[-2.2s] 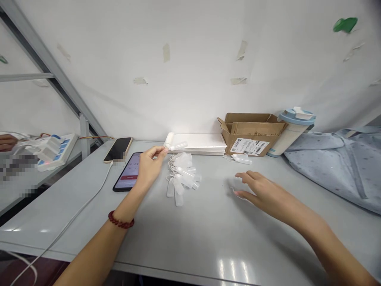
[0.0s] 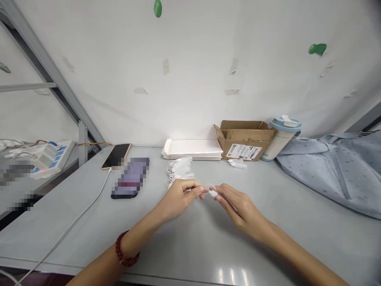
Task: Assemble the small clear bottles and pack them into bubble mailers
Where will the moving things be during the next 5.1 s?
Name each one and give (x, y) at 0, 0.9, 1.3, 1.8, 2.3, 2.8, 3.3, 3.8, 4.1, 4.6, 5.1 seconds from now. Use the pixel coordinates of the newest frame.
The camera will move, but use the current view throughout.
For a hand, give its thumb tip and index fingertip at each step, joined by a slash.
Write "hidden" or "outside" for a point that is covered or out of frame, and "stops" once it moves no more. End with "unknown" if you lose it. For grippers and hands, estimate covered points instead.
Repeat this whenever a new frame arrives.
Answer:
small clear bottle with white cap: (216, 195) (214, 197) (210, 196) (176, 189) (174, 199) stops
small clear bottle with white cap: (239, 165) (239, 165) (239, 165) (239, 165) (239, 165) (239, 171) (226, 179) (215, 191) (213, 194) stops
left hand: (206, 187)/(205, 200) (205, 192)/(206, 204) (200, 189)/(202, 196) (171, 170)/(168, 180) (164, 188)/(167, 192) (167, 170)/(164, 179) (193, 179)/(194, 179) (199, 187)/(202, 191) (202, 191)/(204, 196) stops
right hand: (219, 198)/(211, 199) (216, 199)/(208, 201) (214, 201)/(206, 194) (241, 172)/(238, 164) (242, 169)/(239, 164) (239, 171)/(239, 169) (226, 181)/(222, 179) (218, 193)/(209, 191) (218, 197)/(207, 193) (219, 196)/(208, 193) (219, 198)/(209, 196)

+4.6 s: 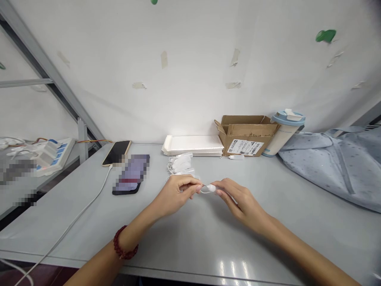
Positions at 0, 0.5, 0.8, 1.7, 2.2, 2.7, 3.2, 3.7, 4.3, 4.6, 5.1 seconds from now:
small clear bottle with white cap: (215, 189) (215, 191) (214, 193) (196, 166) (188, 172) (189, 174) (189, 174) hidden hidden hidden hidden
small clear bottle with white cap: (237, 157) (237, 157) (237, 157) (237, 157) (237, 157) (237, 161) (229, 168) (215, 181) (214, 184) (214, 181) (213, 185)
left hand: (202, 187)/(205, 191) (202, 188)/(205, 193) (201, 194)/(204, 199) (184, 169)/(184, 176) (174, 166)/(174, 171) (175, 164)/(177, 167) (185, 169)/(187, 169) (195, 178)/(197, 182) (197, 179)/(198, 188) (199, 182)/(196, 192) (199, 178)/(195, 190)
right hand: (220, 192)/(209, 189) (219, 194)/(209, 191) (218, 197)/(208, 195) (225, 181)/(221, 169) (237, 168)/(235, 157) (238, 164)/(238, 159) (229, 169)/(227, 171) (220, 184)/(214, 185) (220, 186)/(213, 187) (221, 185)/(215, 185) (220, 188)/(213, 188)

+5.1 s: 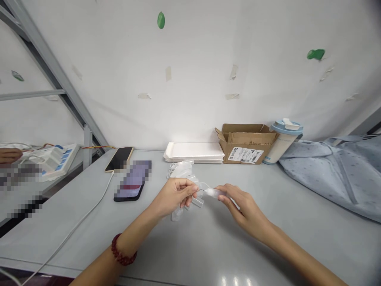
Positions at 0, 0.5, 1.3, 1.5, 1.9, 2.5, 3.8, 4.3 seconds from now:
small clear bottle with white cap: (214, 193) (213, 194) (212, 196) (212, 196) (205, 193) (189, 182) stops
white bubble mailer: (194, 150) (194, 150) (194, 150) (194, 150) (194, 150) (194, 150) (199, 163) (220, 179)
left hand: (200, 186)/(196, 197) (200, 185)/(197, 198) (202, 189)/(201, 199) (202, 188)/(200, 199) (190, 186)/(190, 193) (173, 171)/(173, 179) (165, 157)/(170, 165) (188, 177)/(193, 179)
right hand: (221, 196)/(214, 196) (220, 197)/(213, 198) (220, 200)/(210, 201) (219, 200)/(209, 197) (216, 201)/(209, 193) (224, 186)/(219, 185) (228, 173)/(218, 175) (227, 194)/(220, 184)

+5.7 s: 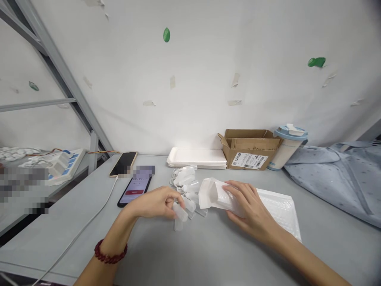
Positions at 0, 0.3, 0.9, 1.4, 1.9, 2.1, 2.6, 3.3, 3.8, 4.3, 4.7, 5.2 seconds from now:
small clear bottle with white cap: (180, 211) (181, 178) (198, 189) (206, 191) hidden hidden hidden hidden hidden hidden hidden hidden
small clear bottle with white cap: (192, 188) (192, 188) hidden hidden hidden hidden hidden hidden hidden (196, 193) (200, 190) (210, 204)
small clear bottle with white cap: (189, 204) (189, 204) (189, 204) (189, 204) (189, 204) (188, 207) (189, 182) (208, 193) (212, 203) hidden hidden hidden
white bubble mailer: (250, 207) (251, 207) (250, 209) (251, 211) (250, 210) (251, 210) (250, 210) (254, 213) (256, 216) stops
left hand: (179, 217)/(186, 213) (185, 183)/(186, 181) (201, 192)/(204, 181) (202, 199)/(209, 186) (189, 202)/(193, 199) (187, 214)/(198, 208) (187, 182)/(189, 176) (202, 194)/(204, 190) (207, 205)/(211, 208) (190, 200)/(189, 196) (189, 196)/(192, 197) (207, 206)/(207, 205)
right hand: (232, 205)/(223, 188) (232, 206)/(223, 189) (230, 207)/(223, 188) (230, 209)/(223, 190) (231, 208)/(225, 189) (231, 207)/(225, 189) (231, 207)/(224, 189) (230, 206)/(224, 190) (226, 216)/(216, 194) (228, 212)/(219, 193) (229, 210)/(220, 190) (228, 214)/(218, 195)

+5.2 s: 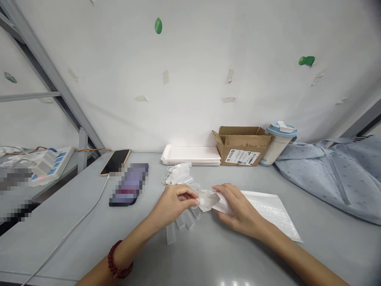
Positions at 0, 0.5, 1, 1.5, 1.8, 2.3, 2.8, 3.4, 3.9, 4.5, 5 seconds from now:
small clear bottle with white cap: (204, 199) (209, 204) (214, 210) (205, 199) (205, 206) (198, 191) (203, 203) hidden hidden hidden (208, 207)
white bubble mailer: (249, 210) (251, 213) (248, 216) (234, 204) (233, 206) (236, 201) (239, 203) (240, 207) stops
left hand: (200, 202)/(200, 201) (201, 204)/(201, 201) (206, 205)/(214, 208) (199, 194)/(197, 201) (201, 201)/(198, 202) (192, 192)/(198, 190) (202, 208)/(198, 212) (205, 208)/(205, 214) (204, 210)/(207, 217) (204, 212)/(207, 224) (203, 206)/(206, 224)
right hand: (221, 209)/(212, 191) (222, 212)/(212, 199) (224, 219)/(215, 201) (222, 216)/(215, 184) (224, 217)/(213, 191) (227, 203)/(218, 186) (228, 204)/(216, 189) (220, 211)/(210, 196) (217, 213)/(208, 200) (219, 214)/(209, 198) (218, 215)/(210, 197)

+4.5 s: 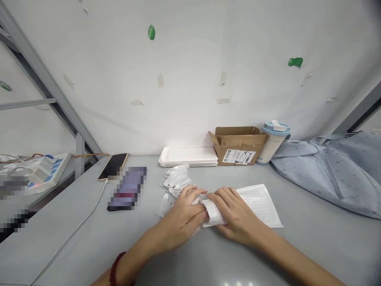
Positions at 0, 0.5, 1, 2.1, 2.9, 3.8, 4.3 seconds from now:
white bubble mailer: (240, 207) (238, 206) (241, 208) (224, 195) (227, 191) (234, 175) (234, 177)
left hand: (201, 212)/(205, 224) (200, 207)/(203, 224) (207, 215)/(206, 227) (195, 200)/(203, 197) (192, 190)/(191, 178) (210, 175)/(209, 172) (193, 161)/(196, 160)
right hand: (216, 213)/(206, 199) (216, 215)/(207, 197) (214, 223)/(203, 208) (226, 201)/(213, 185) (225, 194)/(210, 188) (227, 185)/(226, 175) (229, 180)/(220, 176)

